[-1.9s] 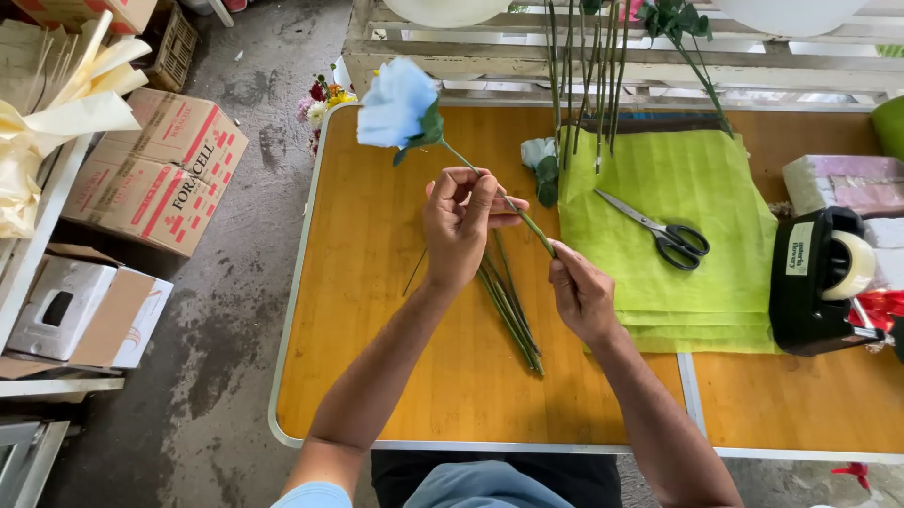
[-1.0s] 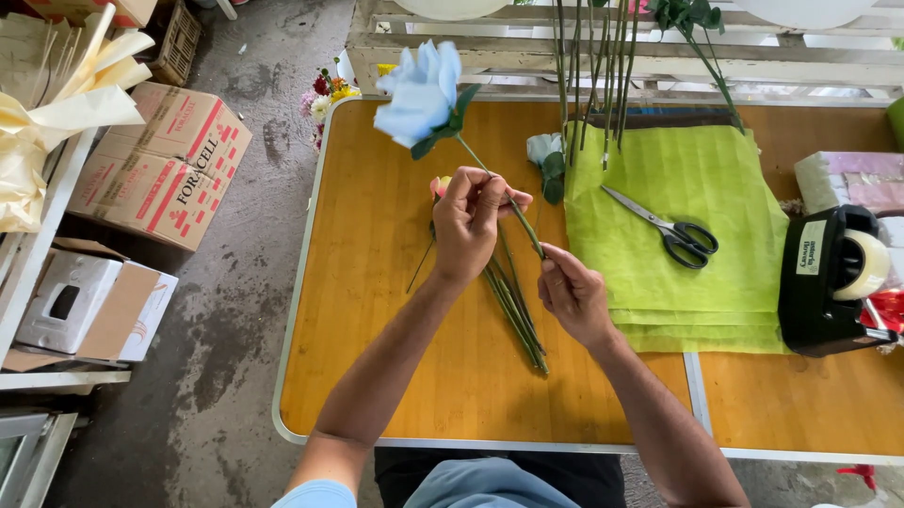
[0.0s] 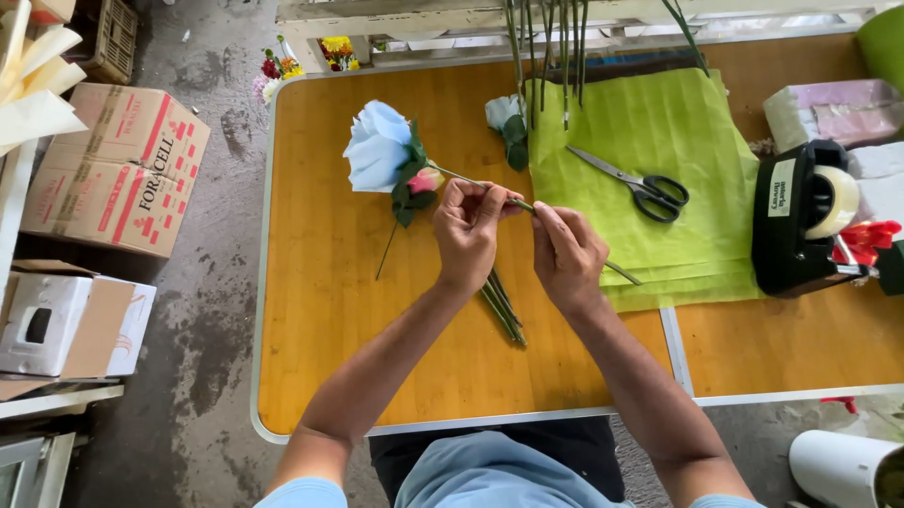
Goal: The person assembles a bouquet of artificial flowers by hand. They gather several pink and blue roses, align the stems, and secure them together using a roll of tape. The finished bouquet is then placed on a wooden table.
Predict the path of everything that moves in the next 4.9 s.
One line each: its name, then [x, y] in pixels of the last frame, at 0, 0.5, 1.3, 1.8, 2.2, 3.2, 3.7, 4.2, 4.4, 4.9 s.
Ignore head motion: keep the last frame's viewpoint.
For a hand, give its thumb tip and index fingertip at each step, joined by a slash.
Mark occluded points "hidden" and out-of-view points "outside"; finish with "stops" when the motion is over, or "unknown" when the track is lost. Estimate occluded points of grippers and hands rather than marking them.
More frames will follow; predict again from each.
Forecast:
light blue artificial rose: [387, 151] [392, 144] [413, 130] [419, 122] [424, 106] [435, 116] [356, 69] outside outside outside
left hand: [498, 187]/[494, 192] [495, 188]/[493, 192] [505, 187]/[510, 196] [508, 199]/[515, 207] [505, 193]/[512, 199] [506, 200]/[512, 210] [449, 158]/[458, 161] [403, 139]/[404, 121] [403, 139]/[404, 122] [381, 138]/[387, 124]
right hand: [538, 216]/[534, 205] [536, 218]/[529, 208] [535, 212]/[531, 206] [530, 223]/[524, 214] [533, 217]/[528, 208] [522, 221]/[518, 213] [518, 228]/[511, 214] [575, 85]/[578, 74] [575, 39]/[578, 32] [553, 51]/[554, 36]

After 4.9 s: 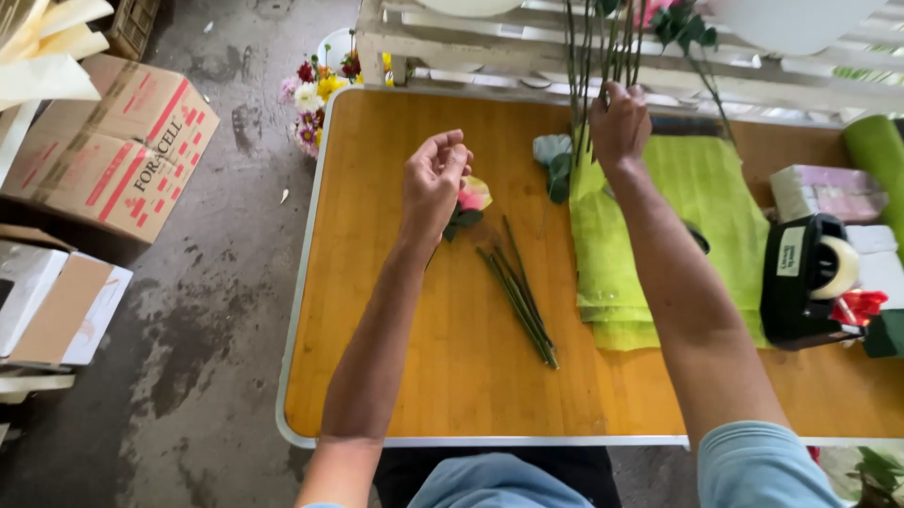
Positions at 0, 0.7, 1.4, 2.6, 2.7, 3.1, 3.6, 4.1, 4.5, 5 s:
light blue artificial rose: [614, 42] [616, 65] [612, 56] [662, 40] [666, 46] hidden hidden hidden hidden hidden
light blue artificial rose: [554, 157] [554, 157] [554, 157] [554, 157] [554, 157] [554, 157] [534, 156] [463, 128] [472, 151] [439, 124]
green stem piece: hidden hidden hidden hidden hidden [519, 253] [519, 253] [519, 253] [547, 289] [550, 254]
left hand: [461, 148]/[464, 136] [473, 155]/[476, 147] [474, 155]/[477, 144] [468, 151]/[471, 144] [469, 152]/[472, 144] [465, 148]/[467, 141] [485, 172]/[493, 185] [498, 158]/[500, 171] [485, 161]/[489, 162] [504, 164]/[510, 159]
right hand: [602, 97]/[604, 84] [589, 104]/[600, 115] [576, 128]/[593, 124] [647, 69]/[658, 78] [647, 74]/[657, 87] [678, 60]/[673, 60] [526, 204]/[528, 202] [525, 207]/[532, 216] [529, 263]/[532, 254] [542, 240]/[535, 232]

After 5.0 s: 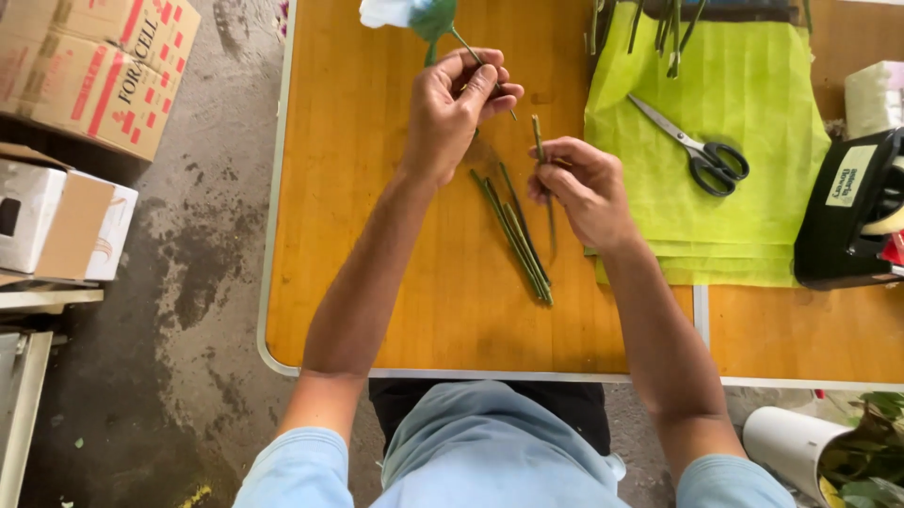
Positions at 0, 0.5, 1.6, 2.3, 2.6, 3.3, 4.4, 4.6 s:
light blue artificial rose: [417, 14] [407, 3] [439, 10] outside outside [441, 16] [473, 7] [472, 12]
green stem piece: [545, 186] [607, 156] [616, 168] [598, 168] [597, 171] [624, 191] [603, 178] [608, 183]
left hand: [494, 69]/[503, 62] [528, 78]/[535, 85] [541, 93]/[552, 92] [535, 89]/[545, 102] [540, 93]/[550, 106] [508, 81]/[512, 97] [535, 95]/[549, 116] [537, 98]/[551, 119]
right hand: [539, 169]/[531, 157] [589, 157]/[593, 144] [589, 148]/[592, 135] [575, 152]/[579, 139] [571, 153]/[573, 137] [576, 150]/[560, 130] [568, 146]/[568, 128] [570, 149]/[573, 137]

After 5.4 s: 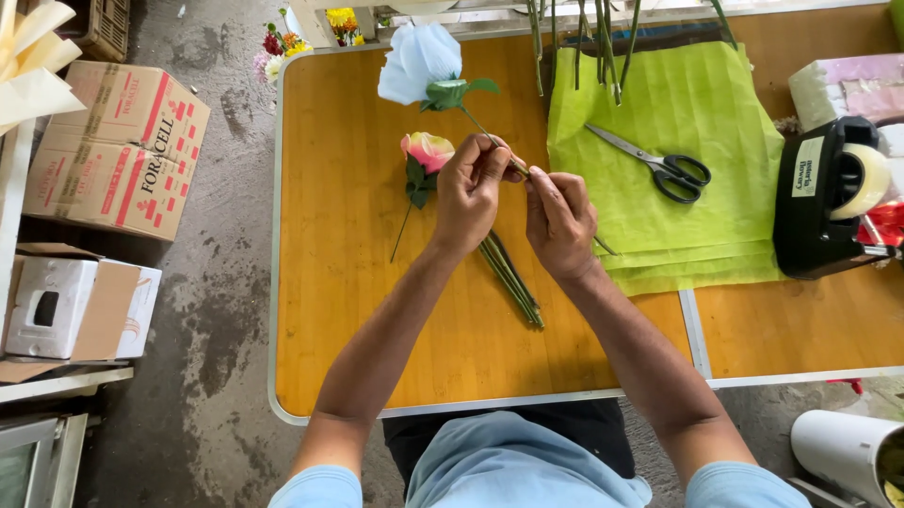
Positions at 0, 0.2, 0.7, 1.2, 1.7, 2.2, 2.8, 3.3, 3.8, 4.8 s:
light blue artificial rose: [428, 71] [424, 81] [427, 80] outside outside hidden hidden hidden hidden hidden
pink and yellow artificial rose: hidden hidden hidden hidden hidden hidden [417, 168] [428, 161] [408, 130] [410, 59]
green stem piece: [562, 210] [559, 209] [549, 197] [544, 189] [643, 17] hidden hidden hidden hidden hidden
green stem piece: hidden hidden hidden hidden hidden hidden [492, 268] [492, 268] [500, 272] [532, 222]
left hand: [501, 149]/[508, 153] [503, 150]/[511, 156] [509, 146]/[516, 157] [418, 105]/[399, 65] [412, 113]/[406, 77] [373, 96]/[370, 68] [396, 135]/[403, 135] [414, 212]/[408, 213] [425, 145]/[423, 164] [455, 126]/[464, 116]
right hand: [534, 183]/[533, 168] [533, 186]/[531, 171] [524, 178]/[522, 162] [521, 176]/[514, 164] outside outside [641, 34]/[626, 41] [499, 245]/[496, 233] [487, 262]/[508, 264] [527, 214]/[527, 209]

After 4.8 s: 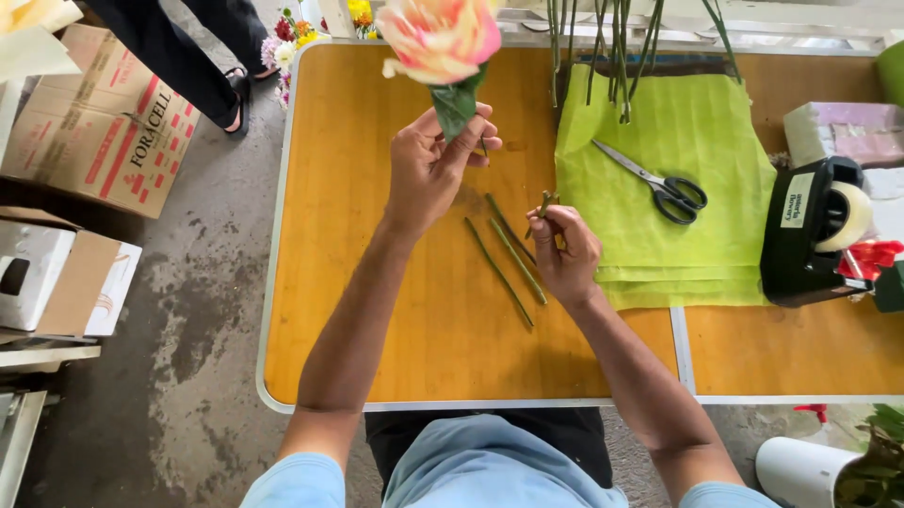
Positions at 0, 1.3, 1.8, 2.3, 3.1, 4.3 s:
pink and yellow artificial rose: [444, 49] [375, 22] [379, 23] [382, 25] [375, 36] [390, 30]
left hand: [480, 120]/[488, 111] [483, 120]/[490, 128] [485, 123]/[491, 132] [487, 124]/[491, 133] [490, 127]/[492, 134] [486, 128]/[488, 140]

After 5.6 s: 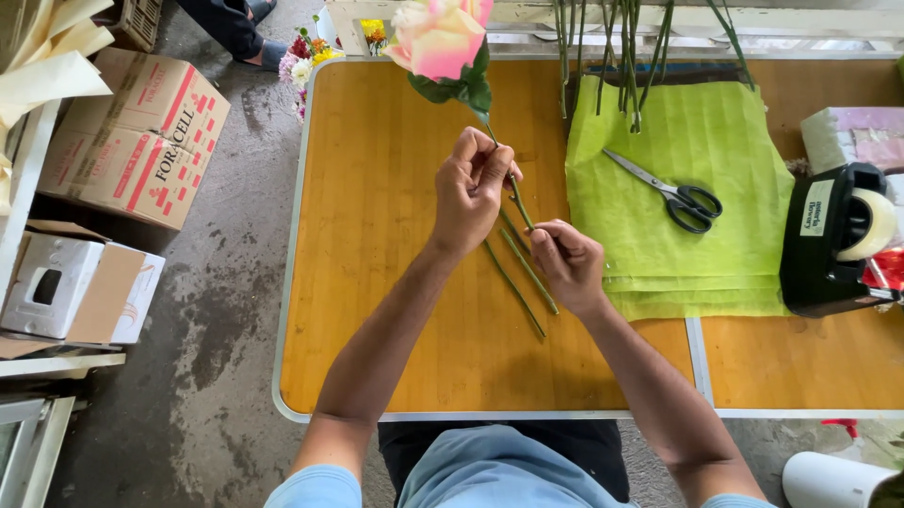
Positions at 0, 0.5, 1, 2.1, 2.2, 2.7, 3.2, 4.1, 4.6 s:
pink and yellow artificial rose: [444, 48] [456, 46] [444, 50] [429, 62] [432, 53] [426, 68] [439, 63] [534, 36] [525, 8]
green stem piece: [533, 233] [535, 236] [537, 234] [542, 220] [541, 219] [540, 217] [533, 228] [559, 196] [559, 195]
left hand: [505, 149]/[502, 163] [509, 150]/[506, 164] [505, 150]/[500, 163] [504, 148]/[499, 157] [506, 145]/[504, 151] [500, 146]/[501, 158] [503, 149]/[504, 161] outside [698, 422]/[749, 443]
right hand: [535, 229]/[527, 236] [537, 232]/[531, 246] [537, 229]/[531, 243] [541, 220]/[537, 209] [538, 222]/[534, 213] [538, 220]/[535, 212] [531, 230]/[528, 221] [557, 207]/[554, 199] [562, 210]/[559, 195]

